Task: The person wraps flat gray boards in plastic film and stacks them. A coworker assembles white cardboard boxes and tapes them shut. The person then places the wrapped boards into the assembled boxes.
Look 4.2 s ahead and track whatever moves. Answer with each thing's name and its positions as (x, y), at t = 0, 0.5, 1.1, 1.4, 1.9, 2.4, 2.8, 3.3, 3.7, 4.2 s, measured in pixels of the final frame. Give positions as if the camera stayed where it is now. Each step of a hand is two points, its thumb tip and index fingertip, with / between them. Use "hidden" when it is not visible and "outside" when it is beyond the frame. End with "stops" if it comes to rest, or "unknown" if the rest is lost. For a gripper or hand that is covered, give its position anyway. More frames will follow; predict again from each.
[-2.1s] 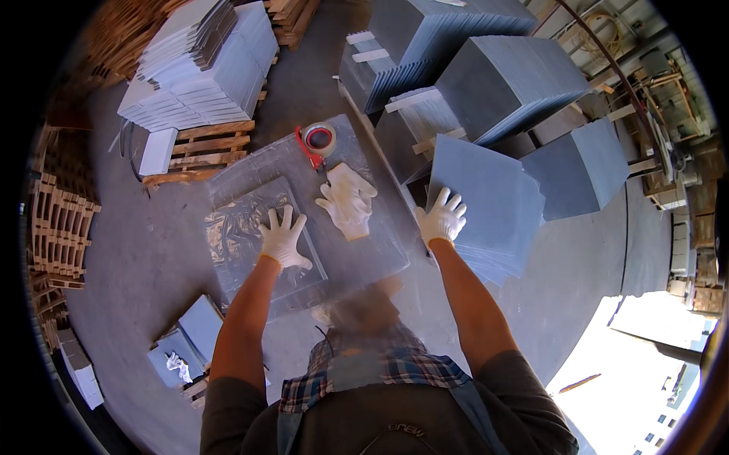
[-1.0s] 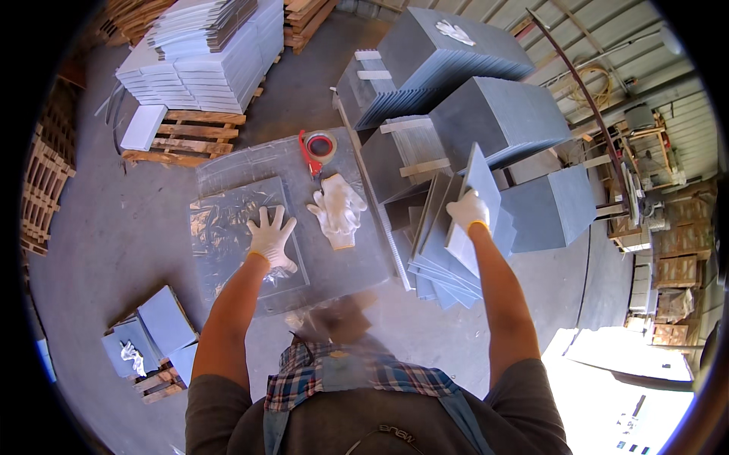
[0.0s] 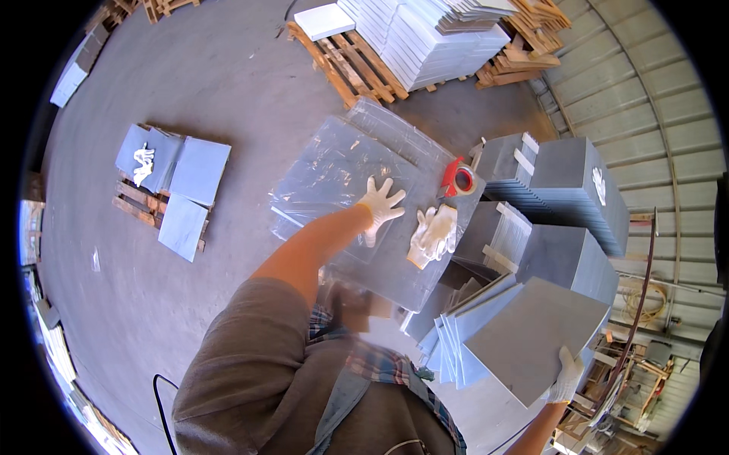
flat gray square board: (535, 337) (447, 185) (360, 166) (357, 173) (355, 182) (350, 181) (355, 183) (348, 188) stops
left hand: (367, 242)/(402, 211) (387, 232)/(409, 213) (389, 229)/(402, 216) (388, 233)/(396, 222) (388, 258)/(392, 251) (340, 209)/(329, 185) (314, 183)/(288, 177) (308, 189)/(282, 182) (291, 187)/(274, 183) (299, 268)/(292, 251)
right hand: (563, 348)/(565, 338) (494, 191)/(487, 183) (385, 164)/(386, 158) (385, 174)/(386, 167) (397, 205)/(397, 199) (410, 203)/(407, 210) (365, 240)/(379, 239) (358, 243)/(376, 241) (374, 269)/(373, 266) (336, 313)/(336, 312)

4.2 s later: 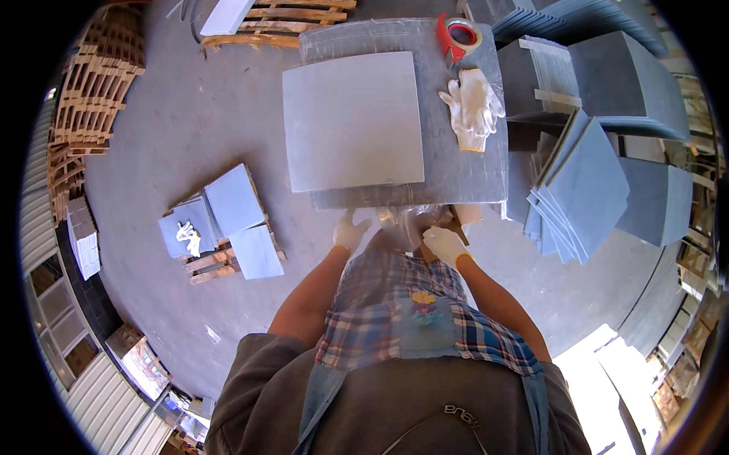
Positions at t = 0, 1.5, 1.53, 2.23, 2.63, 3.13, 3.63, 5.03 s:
clear plastic film sheet: (404, 223) (387, 178) (385, 177) (358, 167) (339, 162) (347, 121) stops
left hand: (368, 222)/(352, 210) (320, 152)/(320, 156) (319, 149)/(319, 154) (309, 153)/(312, 158) (280, 151)/(280, 155) (320, 89)/(306, 81) (364, 108)/(358, 96) (384, 113)/(360, 90)
right hand: (428, 242)/(427, 242) (449, 138)/(459, 124) (445, 140)/(456, 124) (408, 148)/(408, 138) (391, 152)/(387, 160) (397, 111)/(391, 113) (400, 95)/(385, 106) (395, 144)/(393, 146)

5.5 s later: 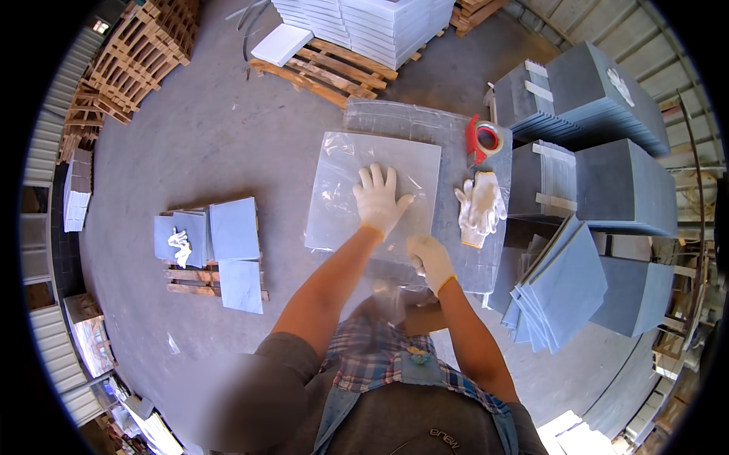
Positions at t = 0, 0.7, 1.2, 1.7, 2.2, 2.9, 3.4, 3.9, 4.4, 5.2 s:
left hand: (407, 197)/(392, 172) (406, 189)/(405, 172) (420, 205)/(418, 180) (422, 210)/(421, 179) (411, 207)/(415, 189) (414, 227)/(433, 184) (419, 235)/(434, 184) (419, 234)/(428, 182) (414, 232)/(428, 179) (409, 230)/(424, 178)
right hand: (413, 240)/(413, 249) (401, 250)/(403, 258) (404, 257)/(400, 265) (439, 250)/(439, 243) (421, 182)/(417, 162) (422, 228)/(429, 198) (416, 257)/(415, 253) (432, 298)/(432, 291) (551, 333)/(556, 333) (553, 330)/(549, 332)

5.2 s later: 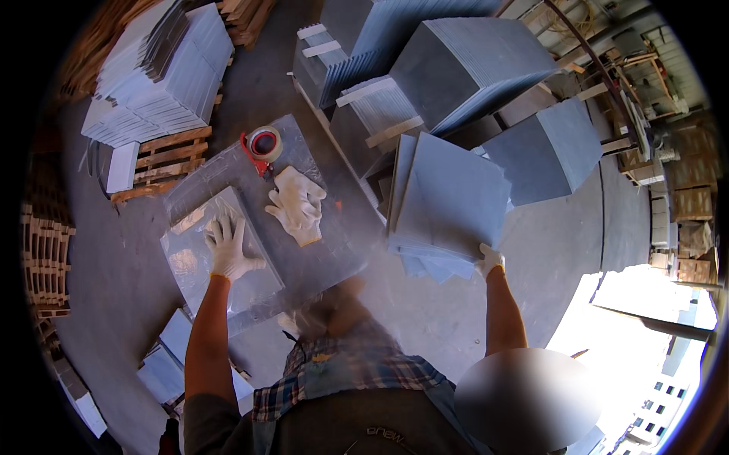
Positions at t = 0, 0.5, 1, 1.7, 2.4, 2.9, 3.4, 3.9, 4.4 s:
flat gray square board: (453, 199) (450, 200) (446, 202) (410, 206) (419, 201) (320, 171) (160, 208) (157, 235) (177, 272)
left hand: (260, 266)/(239, 217) (262, 266)/(240, 218) (260, 266)/(239, 219) (258, 267)/(237, 218) (266, 261)/(245, 215) (272, 259)/(250, 212) (274, 257)/(252, 210) (274, 257)/(252, 211) (284, 284)/(254, 263)
right hand: (482, 243)/(480, 246) (487, 243)/(484, 245) (483, 255)/(479, 258) (430, 253)/(417, 247) (446, 227)/(447, 215) (354, 217)/(360, 191) (155, 224)/(155, 203) (161, 241)/(162, 223) (210, 286)/(194, 272)

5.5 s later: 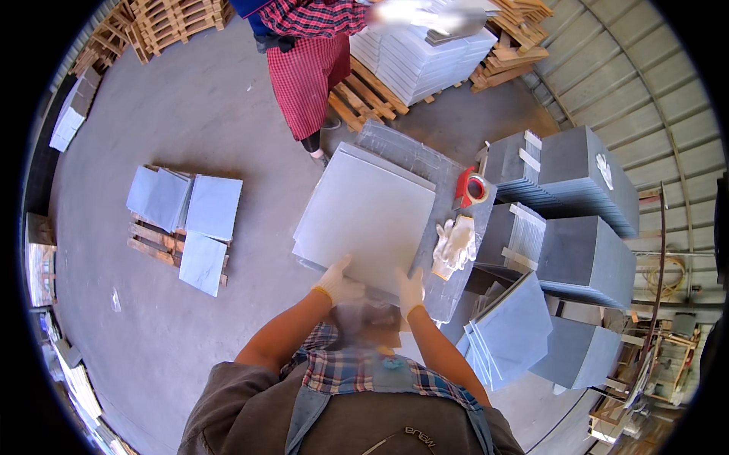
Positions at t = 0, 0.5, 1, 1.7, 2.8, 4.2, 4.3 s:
flat gray square board: (367, 222) (365, 207) (363, 205) (364, 210) (401, 212) hidden hidden
stack of gray boards with film: (364, 224) (363, 209) (361, 207) (363, 212) (392, 209) (465, 226) (463, 226)
left hand: (348, 255)/(361, 266) (359, 257)/(354, 243) (358, 253)/(361, 252) (319, 198)/(317, 205) (387, 234)/(351, 216) (464, 278)/(445, 249) (464, 273)/(449, 249)
right hand: (396, 268)/(413, 262) (382, 264)/(400, 255) (382, 262)/(408, 248) (380, 261)/(411, 250) (397, 270)/(404, 255) (418, 292)/(470, 280) (424, 290)/(469, 282)

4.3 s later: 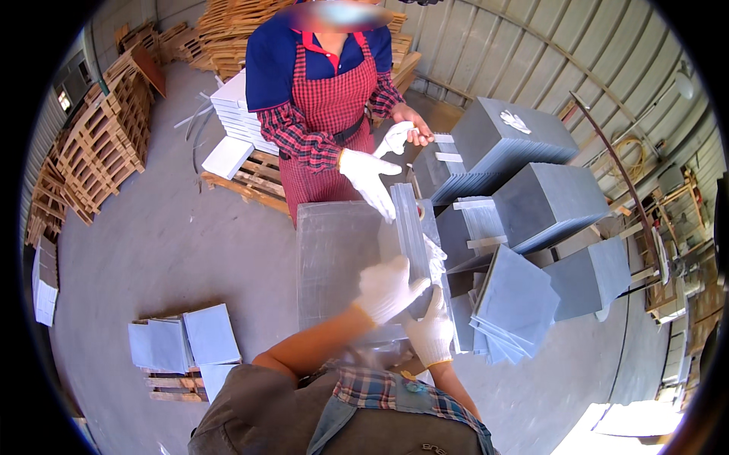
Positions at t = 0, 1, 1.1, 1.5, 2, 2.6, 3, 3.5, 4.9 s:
left hand: (425, 283)/(403, 271) (435, 271)/(424, 268) (437, 270)/(425, 267) (444, 273)/(432, 266) (438, 282)/(428, 275) stops
right hand: (404, 312)/(437, 287) (397, 296)/(433, 280) (414, 289)/(441, 278) (448, 310)/(426, 304) (431, 316)/(418, 300) (438, 317)/(423, 301) (442, 315)/(426, 294) (435, 307)/(425, 302) (396, 311)/(441, 298)

